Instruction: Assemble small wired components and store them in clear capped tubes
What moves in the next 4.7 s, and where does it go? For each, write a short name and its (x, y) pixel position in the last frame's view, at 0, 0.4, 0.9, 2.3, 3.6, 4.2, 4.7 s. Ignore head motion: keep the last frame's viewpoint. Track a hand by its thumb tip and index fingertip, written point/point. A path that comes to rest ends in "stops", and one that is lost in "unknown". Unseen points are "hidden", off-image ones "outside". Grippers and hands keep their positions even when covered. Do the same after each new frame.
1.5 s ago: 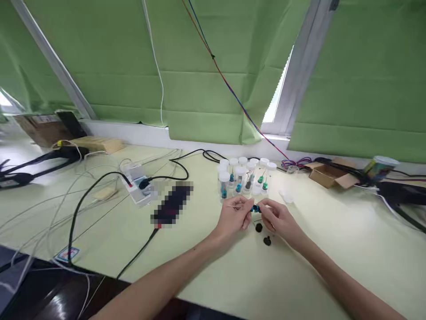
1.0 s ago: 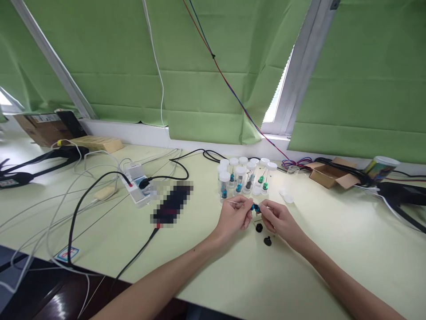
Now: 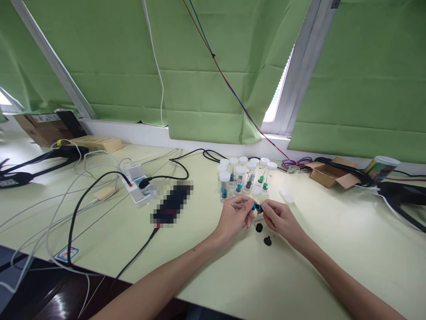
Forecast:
right hand: (262, 203)/(263, 217) (260, 207)/(258, 208) (263, 203)/(264, 222) (261, 207)/(259, 209) (263, 202)/(261, 215) (264, 202)/(264, 222) (259, 209)/(259, 214)

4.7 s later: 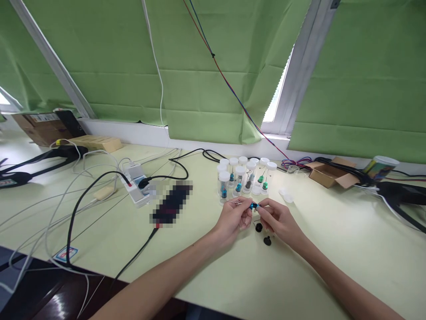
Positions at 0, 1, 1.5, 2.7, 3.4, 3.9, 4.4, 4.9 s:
blue component with thin metal stem: (254, 206) (256, 208) (255, 207) (260, 208) (253, 204) (251, 203) (247, 198) (248, 199)
clear plastic tube: (288, 197) (288, 197) (288, 197) (288, 197) (288, 197) (290, 196) (281, 194) (266, 204)
left hand: (253, 198)/(250, 207) (256, 200)/(251, 209) (254, 200)/(252, 209) (261, 204)/(259, 206) (256, 199)/(252, 206) (255, 201)/(253, 201) (251, 196)/(248, 196) (249, 193)/(247, 197)
right hand: (259, 209)/(259, 214) (260, 206)/(261, 225) (258, 210)/(260, 220) (264, 203)/(263, 221) (296, 185)/(310, 180) (285, 189)/(294, 188) (275, 194)/(279, 189) (262, 206)/(259, 197)

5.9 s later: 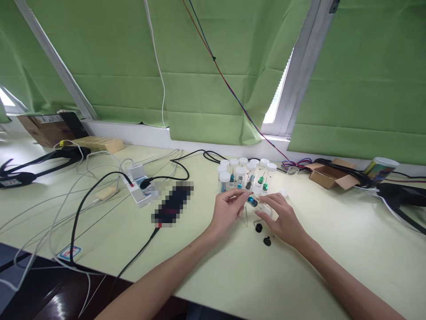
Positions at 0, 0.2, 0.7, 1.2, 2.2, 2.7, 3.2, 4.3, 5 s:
blue component with thin metal stem: (252, 202) (256, 204) (255, 203) (256, 202) (258, 202) (257, 203) (259, 201) (261, 206) (262, 207)
left hand: (249, 193)/(251, 199) (249, 194)/(250, 198) (244, 190)/(242, 202) (242, 190)/(240, 201) (244, 194)/(237, 199) (246, 192)/(238, 198) (239, 187)/(246, 192) (244, 191)/(256, 193) (248, 197)/(255, 195)

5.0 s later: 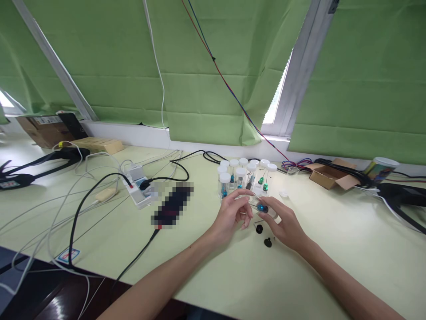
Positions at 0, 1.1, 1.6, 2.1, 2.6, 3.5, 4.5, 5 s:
blue component with thin metal stem: (262, 208) (263, 211) (254, 208) (243, 205) (238, 209) (239, 210) (238, 209) (231, 204)
clear plastic tube: (268, 211) (266, 212) (257, 207) (246, 198) (243, 204) (245, 206) (244, 201) (234, 195)
left hand: (249, 198)/(255, 196) (249, 204)/(254, 198) (262, 207)/(257, 198) (255, 202)/(251, 196) (253, 203)/(251, 194) (250, 209)/(251, 198) (252, 200)/(249, 192) (243, 191)/(241, 189)
right hand: (262, 214)/(259, 202) (262, 215)/(256, 202) (260, 215)/(255, 201) (266, 209)/(266, 210) (269, 208)/(267, 213) (272, 203)/(267, 205) (271, 205)/(266, 199) (245, 209)/(241, 200)

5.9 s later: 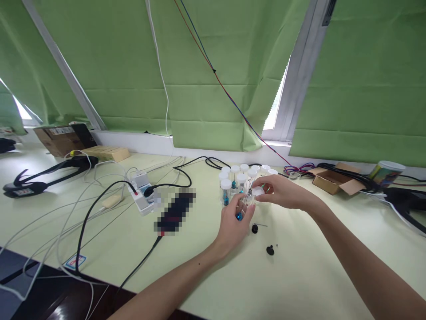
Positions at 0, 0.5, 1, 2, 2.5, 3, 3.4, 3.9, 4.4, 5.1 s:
white tube cap: (258, 191) (258, 194) (255, 192) (257, 193) (257, 193) (255, 193) (254, 192) (256, 194) (265, 183) (265, 186)
left hand: (253, 205)/(249, 198) (257, 210)/(254, 200) (256, 209)/(254, 198) (259, 212)/(258, 211) (260, 212)/(259, 207) (259, 213)/(259, 208) (258, 213)/(259, 206) (257, 211)/(255, 212) (260, 214)/(254, 198) (261, 215)/(259, 204)
right hand: (258, 195)/(253, 192) (260, 200)/(253, 192) (253, 193)/(253, 200) (249, 192)/(264, 199) (254, 194)/(263, 202) (256, 196)/(264, 201) (254, 194)/(261, 201) (247, 194)/(257, 201) (253, 184)/(259, 192) (253, 190)/(256, 193)

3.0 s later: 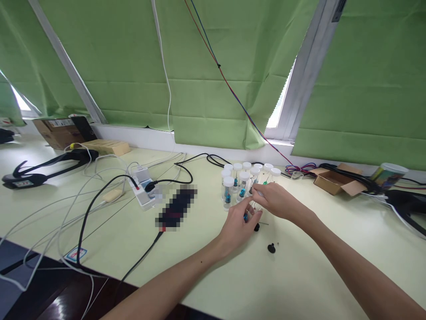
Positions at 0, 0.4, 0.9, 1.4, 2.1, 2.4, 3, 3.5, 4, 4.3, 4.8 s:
white tube cap: (257, 191) (256, 191) (258, 192) (268, 182) (268, 185) (267, 185) (268, 187) (270, 189) (270, 189) (270, 190) (265, 185)
left hand: (261, 211)/(261, 207) (260, 211)/(261, 204) (259, 209)/(256, 210) (262, 213)/(256, 196) (263, 214)/(261, 203) (263, 215)/(260, 203) (262, 216)/(262, 202) (263, 219)/(261, 200) (263, 220)/(261, 201) (261, 219)/(261, 200) (260, 215)/(260, 201)
right hand: (258, 194)/(266, 200) (256, 192)/(263, 200) (249, 192)/(259, 200) (256, 182)/(261, 191) (255, 188)/(258, 191) (256, 189)/(260, 193) (257, 190)/(260, 194) (258, 190)/(263, 194) (258, 191)/(263, 195) (258, 191)/(263, 196) (253, 187)/(254, 188)

